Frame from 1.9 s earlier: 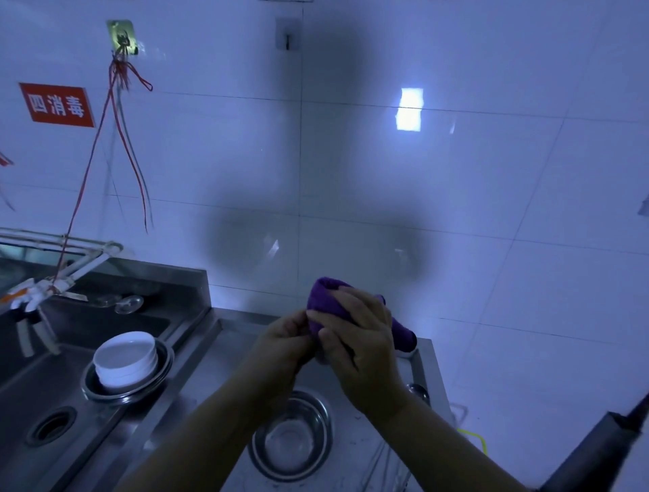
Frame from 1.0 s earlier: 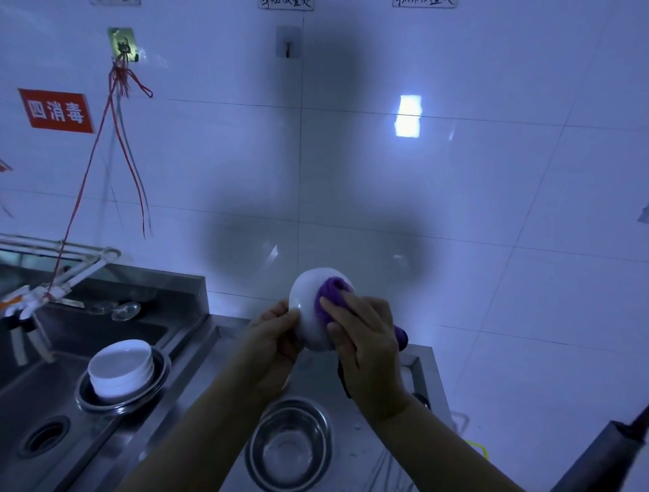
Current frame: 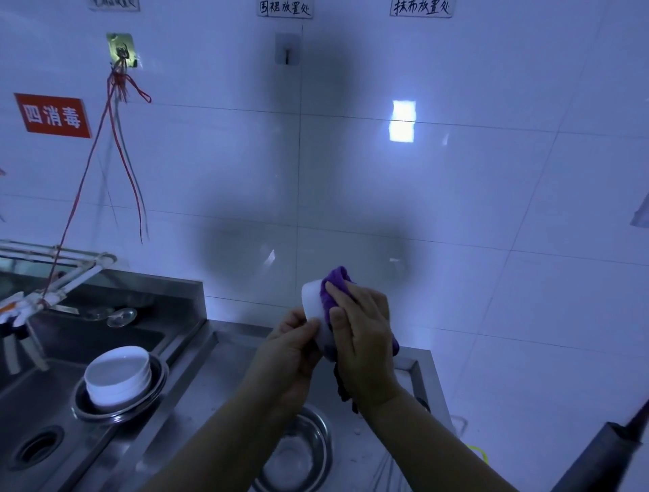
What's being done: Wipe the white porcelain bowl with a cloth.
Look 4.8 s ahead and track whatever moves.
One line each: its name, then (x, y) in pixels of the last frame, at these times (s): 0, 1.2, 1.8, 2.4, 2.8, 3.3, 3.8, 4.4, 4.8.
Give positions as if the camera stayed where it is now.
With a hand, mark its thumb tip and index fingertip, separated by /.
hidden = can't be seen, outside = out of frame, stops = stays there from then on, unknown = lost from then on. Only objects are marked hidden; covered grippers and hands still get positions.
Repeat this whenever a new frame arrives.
purple cloth: (336, 294) (379, 357) (294, 352) (201, 341) (225, 351) (206, 361) (201, 360) (203, 379) (208, 383)
white porcelain bowl: (315, 309) (344, 329) (252, 339) (224, 308) (220, 334) (188, 370) (96, 349) (114, 360) (115, 361)
left hand: (317, 320)/(328, 311) (316, 330)/(334, 317) (235, 317)/(242, 327) (200, 314)/(198, 301) (195, 304)/(209, 310) (166, 350)/(173, 345) (64, 338)/(59, 345) (86, 347)/(79, 352) (95, 333)/(87, 329)
right hand: (336, 303)/(333, 286) (393, 302)/(370, 289) (253, 329)/(263, 316) (182, 340)/(202, 330) (218, 364)/(214, 353) (210, 379)/(199, 371) (202, 372)/(196, 349) (199, 396)/(198, 367) (206, 397)/(205, 368)

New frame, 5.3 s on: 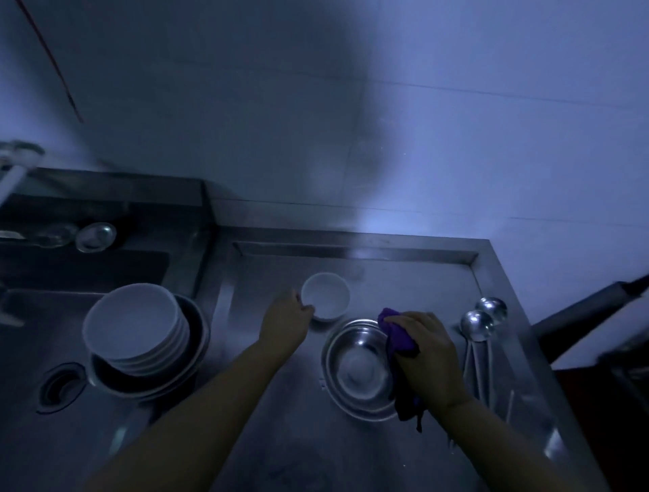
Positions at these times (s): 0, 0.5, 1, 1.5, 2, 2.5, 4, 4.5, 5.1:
purple cloth: (400, 350) (460, 342) (450, 353) (427, 444) outside outside outside outside outside
white porcelain bowl: (326, 296) (327, 297) (319, 300) (317, 373) (357, 456) outside (499, 450) outside outside
left hand: (310, 307)/(299, 308) (326, 316)/(327, 314) (319, 326)/(307, 312) (320, 457)/(288, 389) outside outside outside outside outside
right hand: (392, 341)/(389, 323) (449, 334)/(443, 324) (439, 359)/(438, 336) (405, 439)/(416, 410) outside outside outside outside outside

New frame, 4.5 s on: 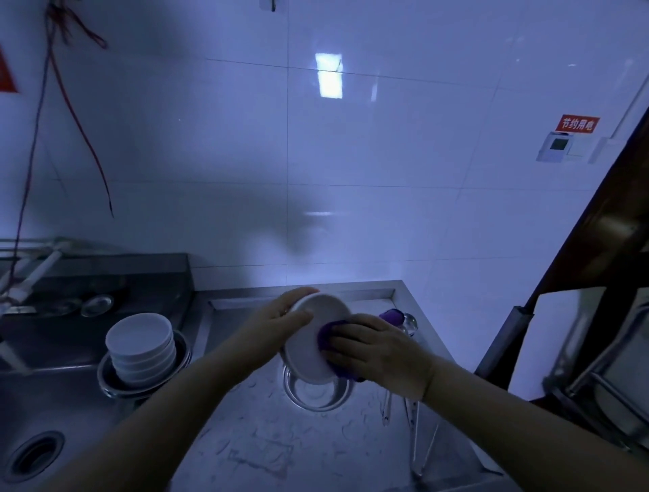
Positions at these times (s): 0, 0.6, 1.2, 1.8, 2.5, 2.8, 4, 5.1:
purple cloth: (334, 342) (376, 318) (391, 298) (366, 289) (388, 294) (386, 303) (389, 314) (431, 306)
white porcelain bowl: (315, 336) (381, 307) (392, 285) (372, 308) (393, 273) (398, 284) (378, 299) (412, 303)
left hand: (313, 306)/(327, 292) (369, 290)/(386, 282) (370, 273)/(388, 263) (369, 289)/(385, 270) (385, 277)/(379, 259) (383, 270)/(385, 254) (387, 335)/(384, 298) (407, 303)/(423, 289)
right hand: (340, 353)/(327, 351) (381, 336)/(373, 307) (387, 333)/(363, 322) (385, 329)/(363, 298) (373, 314)/(371, 296) (379, 331)/(377, 308) (392, 323)/(383, 317) (421, 256)/(403, 252)

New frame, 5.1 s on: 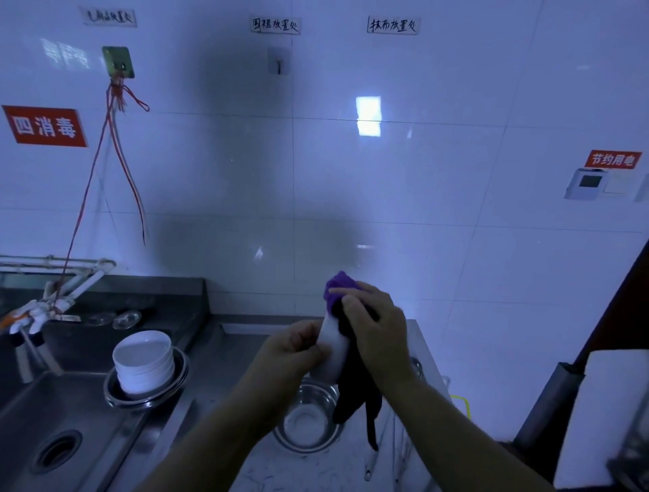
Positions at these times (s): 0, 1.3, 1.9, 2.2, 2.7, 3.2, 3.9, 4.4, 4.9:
purple cloth: (351, 350) (347, 296) (319, 291) (340, 295) (354, 317) (379, 357) (416, 395) (392, 378) (410, 358)
white porcelain bowl: (332, 345) (319, 312) (297, 295) (307, 306) (315, 310) (347, 356) (347, 357) (376, 336) (391, 322)
left hand: (328, 344)/(344, 332) (301, 315)/(318, 304) (304, 309)/(317, 301) (299, 315)/(314, 311) (292, 320)/(309, 311) (328, 343)/(344, 335) (318, 335)/(340, 337) (363, 352)/(356, 340) (383, 324)/(365, 317)
right hand: (346, 297)/(329, 293) (343, 301)/(341, 287) (312, 315)/(308, 294) (337, 312)/(330, 294) (361, 313)/(354, 287) (359, 300)/(342, 306) (363, 368)/(363, 354) (382, 385)/(377, 363) (400, 368)/(402, 355)

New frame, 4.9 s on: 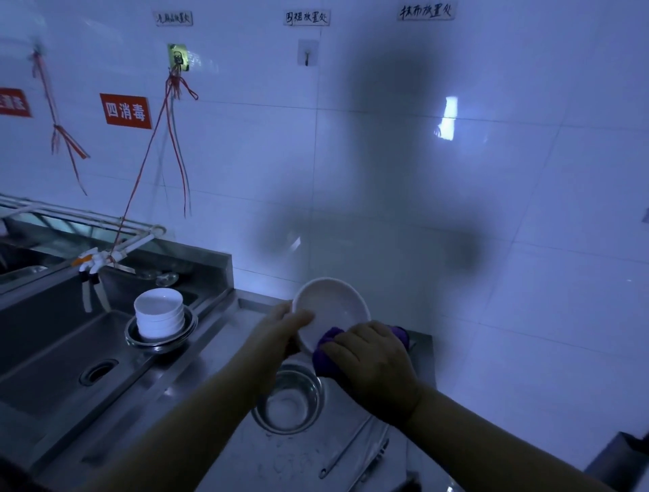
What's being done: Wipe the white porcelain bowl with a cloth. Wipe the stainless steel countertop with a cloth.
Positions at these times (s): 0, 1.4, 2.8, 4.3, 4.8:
purple cloth: (330, 352) (236, 318) (199, 335) (195, 342) (172, 355)
white porcelain bowl: (331, 313) (201, 330) (157, 296) stops
left hand: (315, 312)/(310, 304) (178, 316)/(182, 318) (140, 280)/(134, 286) (179, 342)/(181, 332) (169, 336)/(172, 329)
right hand: (314, 358)/(323, 347) (237, 334)/(230, 308) (199, 332)/(202, 317) (217, 322)/(212, 317) (210, 320)/(198, 328)

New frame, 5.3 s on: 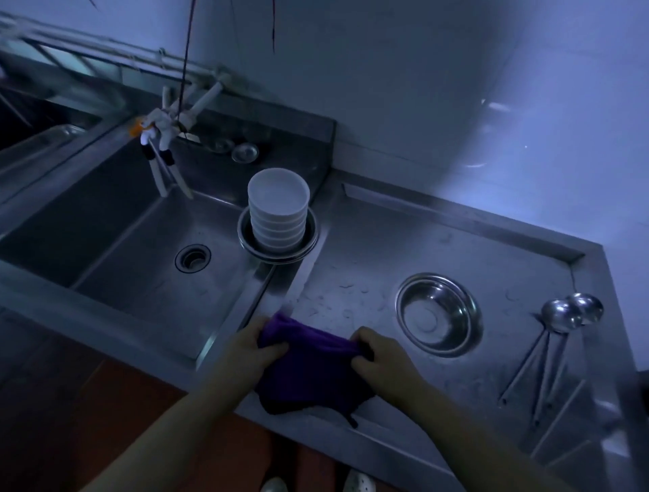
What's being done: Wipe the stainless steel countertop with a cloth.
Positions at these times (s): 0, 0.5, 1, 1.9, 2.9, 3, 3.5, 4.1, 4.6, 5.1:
purple cloth: (312, 367) (294, 375) (306, 313) (290, 381) (344, 251) (347, 239) (366, 212) (378, 262) (340, 338) (381, 386)
left hand: (288, 343)/(289, 329) (239, 346)/(246, 324) (247, 329)/(256, 311) (218, 335)/(231, 323) (321, 298)/(314, 262) (324, 300)/(319, 264) (323, 308)/(321, 272) (324, 308)/(322, 277) (282, 355)/(286, 331) (312, 368)/(318, 343)
right hand: (352, 361)/(350, 357) (284, 390)/(274, 363) (281, 324)/(284, 289) (265, 391)/(260, 360) (318, 257)/(319, 232) (323, 244)/(324, 220) (350, 217)/(348, 198) (358, 265)/(359, 243) (319, 347)/(314, 317) (361, 402)/(353, 366)

